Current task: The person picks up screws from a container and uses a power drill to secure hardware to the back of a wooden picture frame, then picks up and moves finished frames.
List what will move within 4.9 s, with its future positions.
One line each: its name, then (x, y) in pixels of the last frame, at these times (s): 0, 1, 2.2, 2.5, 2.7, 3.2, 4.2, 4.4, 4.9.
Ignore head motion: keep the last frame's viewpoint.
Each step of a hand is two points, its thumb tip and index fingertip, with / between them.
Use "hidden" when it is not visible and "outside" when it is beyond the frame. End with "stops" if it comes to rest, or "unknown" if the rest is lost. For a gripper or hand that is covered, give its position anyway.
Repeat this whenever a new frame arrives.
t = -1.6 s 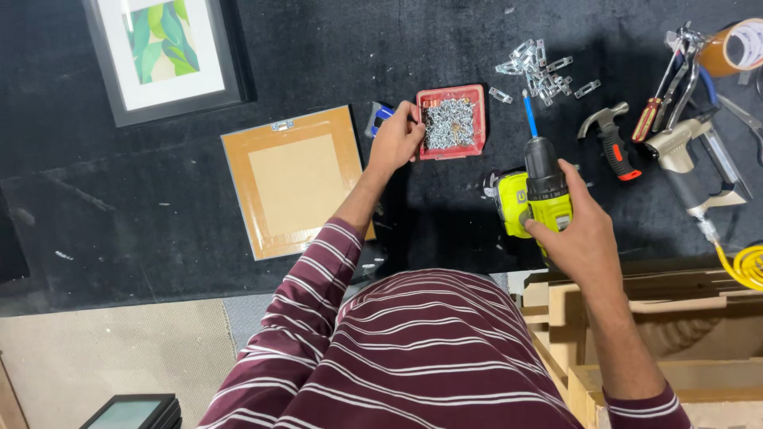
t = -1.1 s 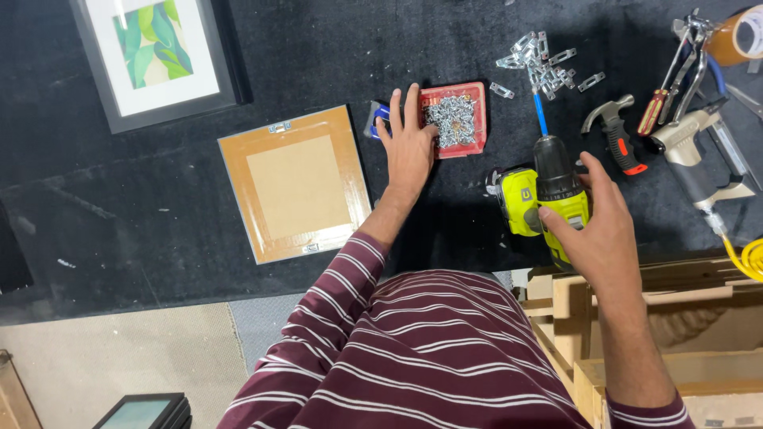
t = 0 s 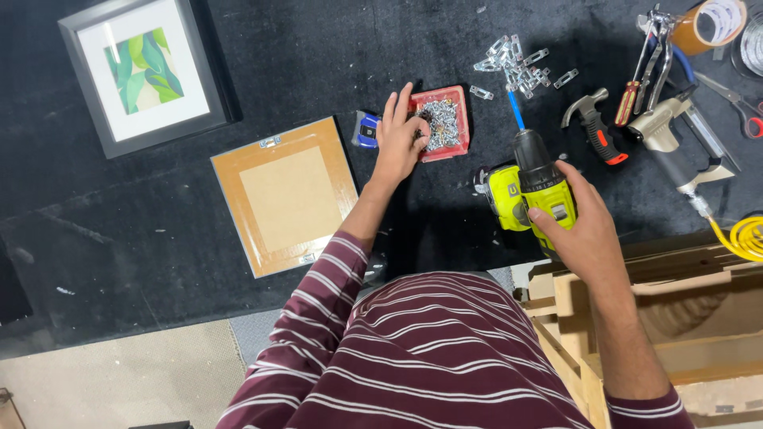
left hand: (427, 138)/(424, 139) (418, 138)/(428, 127) (415, 127)/(421, 114) (439, 148)/(437, 98) (435, 135)/(434, 97) (412, 123)/(425, 118) (410, 136)/(420, 133) (417, 147)/(425, 138) (424, 113)/(432, 99)
right hand: (537, 214)/(557, 164) (536, 209)/(554, 165) (448, 248)/(435, 229) (446, 243)/(432, 221) stops

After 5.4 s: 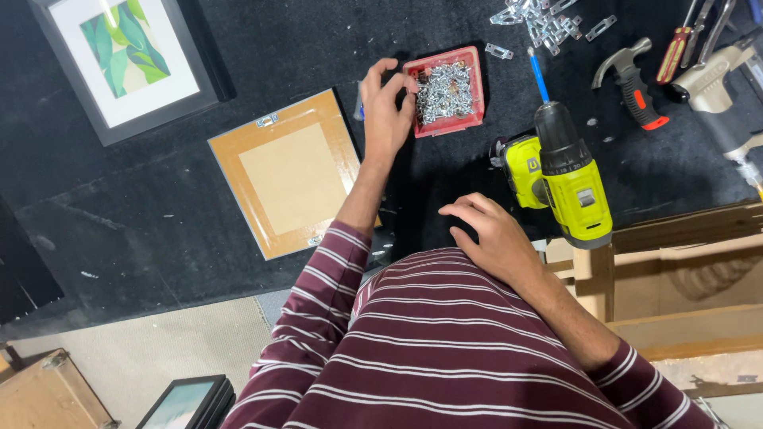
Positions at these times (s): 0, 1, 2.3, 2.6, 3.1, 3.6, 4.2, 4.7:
red plastic screw container: (445, 92) (445, 92) (445, 92) (445, 92) (445, 86) (440, 97) (423, 106) (434, 120)
left hand: (405, 97)/(414, 92) (411, 105)/(412, 98) (412, 105)/(411, 101) (411, 105)/(412, 103) (419, 105)/(410, 113) (423, 114)/(411, 112) (396, 113)/(388, 115) (404, 132)/(396, 139)
right hand: (454, 229)/(441, 212) (435, 121)/(424, 109) (430, 120)/(424, 113) (440, 111)/(432, 102) (443, 115)/(434, 93) (446, 117)/(447, 95) (446, 123)/(440, 90) (444, 133)/(440, 109)

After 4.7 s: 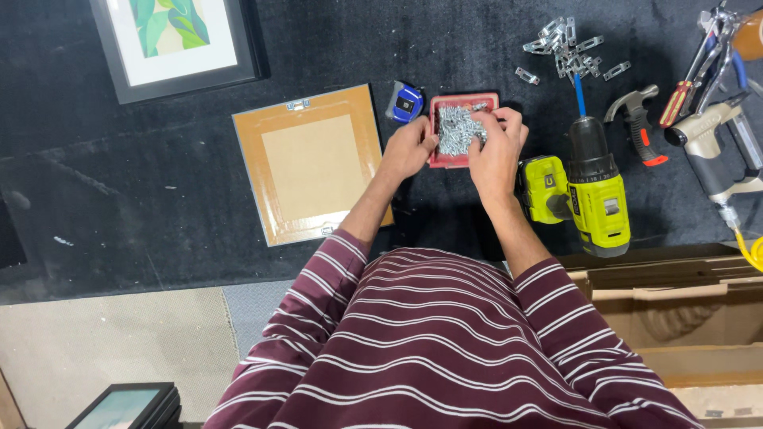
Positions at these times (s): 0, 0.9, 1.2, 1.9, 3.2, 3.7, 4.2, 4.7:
left hand: (436, 136)/(428, 142) (436, 150)/(423, 155) (436, 149)/(423, 154) (435, 150)/(422, 155) (437, 149)/(431, 151) (433, 151)/(434, 130) (453, 203)/(445, 189) (420, 183)/(421, 181)
right hand: (474, 142)/(476, 118) (455, 136)/(455, 124) (448, 136)/(444, 122) (453, 146)/(452, 140) (442, 141)/(448, 132) (442, 147)/(462, 141) (431, 180)/(448, 192) (457, 151)/(455, 145)

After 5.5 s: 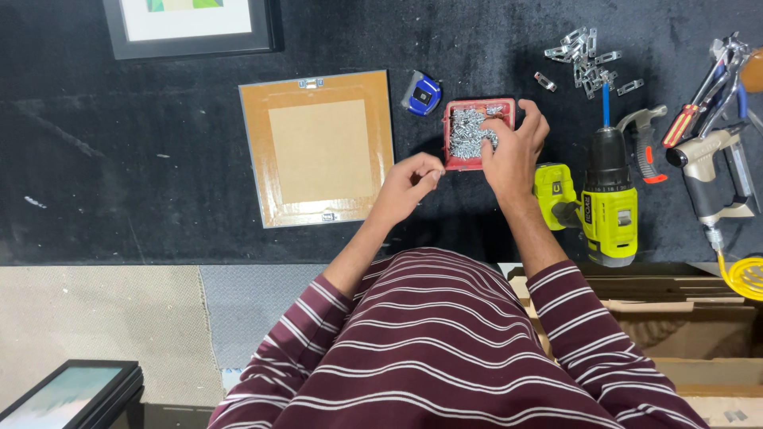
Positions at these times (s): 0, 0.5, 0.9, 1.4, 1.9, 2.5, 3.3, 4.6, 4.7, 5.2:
small silver screw: (439, 174) (416, 173) (428, 173) hidden hidden hidden hidden hidden hidden hidden
left hand: (440, 174)/(446, 173) (411, 168)/(419, 180) (428, 168)/(435, 177) (432, 155)/(437, 164) (460, 129)/(465, 115) (460, 138)/(459, 135) (420, 150)/(426, 146) (414, 168)/(421, 164) (410, 169)/(417, 166) (395, 168)/(402, 164)
right hand: (487, 141)/(484, 132) (469, 140)/(467, 138) (471, 137)/(469, 138) (469, 132)/(475, 129) (482, 137)/(487, 133) (462, 137)/(460, 132) (470, 139)/(470, 131) (451, 138)/(451, 130) (450, 136)/(450, 129) (475, 53)/(478, 45)

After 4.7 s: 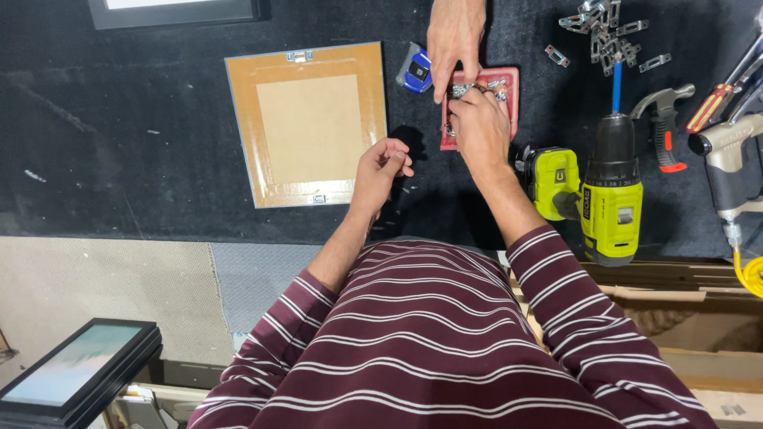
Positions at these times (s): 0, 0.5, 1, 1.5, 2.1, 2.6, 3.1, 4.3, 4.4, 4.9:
lime green cordless drill: (606, 188) (606, 188) (606, 188) (606, 188) (602, 194) (534, 232) (424, 271) (329, 292) (318, 292) (296, 278)
small silver screw: hidden hidden (430, 132) (394, 177) (386, 200) (352, 203) (299, 217) (340, 194) (333, 204) hidden
left hand: (402, 154)/(409, 151) (386, 153)/(393, 149) (437, 132)/(441, 107) (394, 173)/(396, 165) (386, 200)/(389, 190) (347, 204)/(353, 194) (292, 223)/(303, 219) (330, 192)/(348, 198) (318, 195)/(338, 204) (311, 197)/(339, 202)
right hand: (448, 117)/(449, 109) (476, 25)/(479, 16) (434, 136)/(435, 122) (458, 223)/(451, 203) (542, 195)/(575, 194) (528, 229)/(530, 218) (422, 278)/(432, 253) (347, 284)/(368, 279) (338, 291)/(360, 278) (311, 283)/(351, 268)

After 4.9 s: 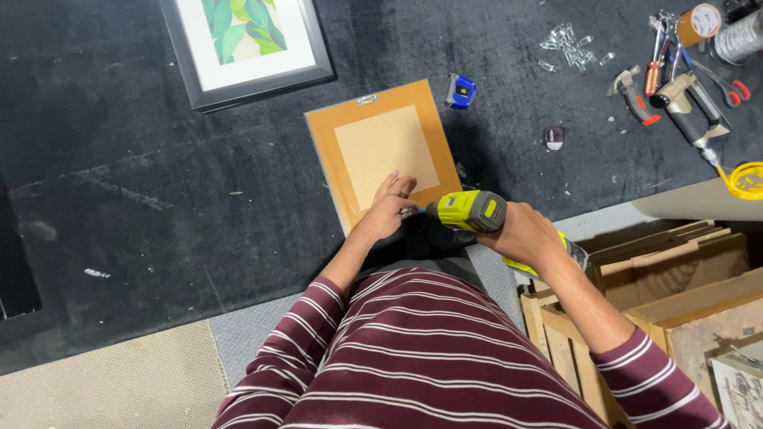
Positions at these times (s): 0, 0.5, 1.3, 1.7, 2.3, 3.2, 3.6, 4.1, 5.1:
lime green cordless drill: (477, 217) (466, 217) (455, 213) (454, 213) (445, 217) (441, 222) (447, 220) (463, 216) (628, 117)
left hand: (396, 211)/(422, 208) (394, 213)/(419, 210) (409, 213)/(410, 179) (408, 214)/(408, 181) (407, 216)/(408, 180) (405, 215)/(407, 181) (408, 215)/(408, 180) (411, 214)/(408, 192) (428, 201)/(416, 186)
right hand: (469, 238)/(489, 225) (462, 238)/(481, 225) (449, 238)/(470, 229) (451, 236)/(473, 227) (448, 237)/(470, 229) (447, 240)/(467, 228) (447, 239)/(466, 230) (462, 238)/(472, 234) (601, 147)/(596, 144)

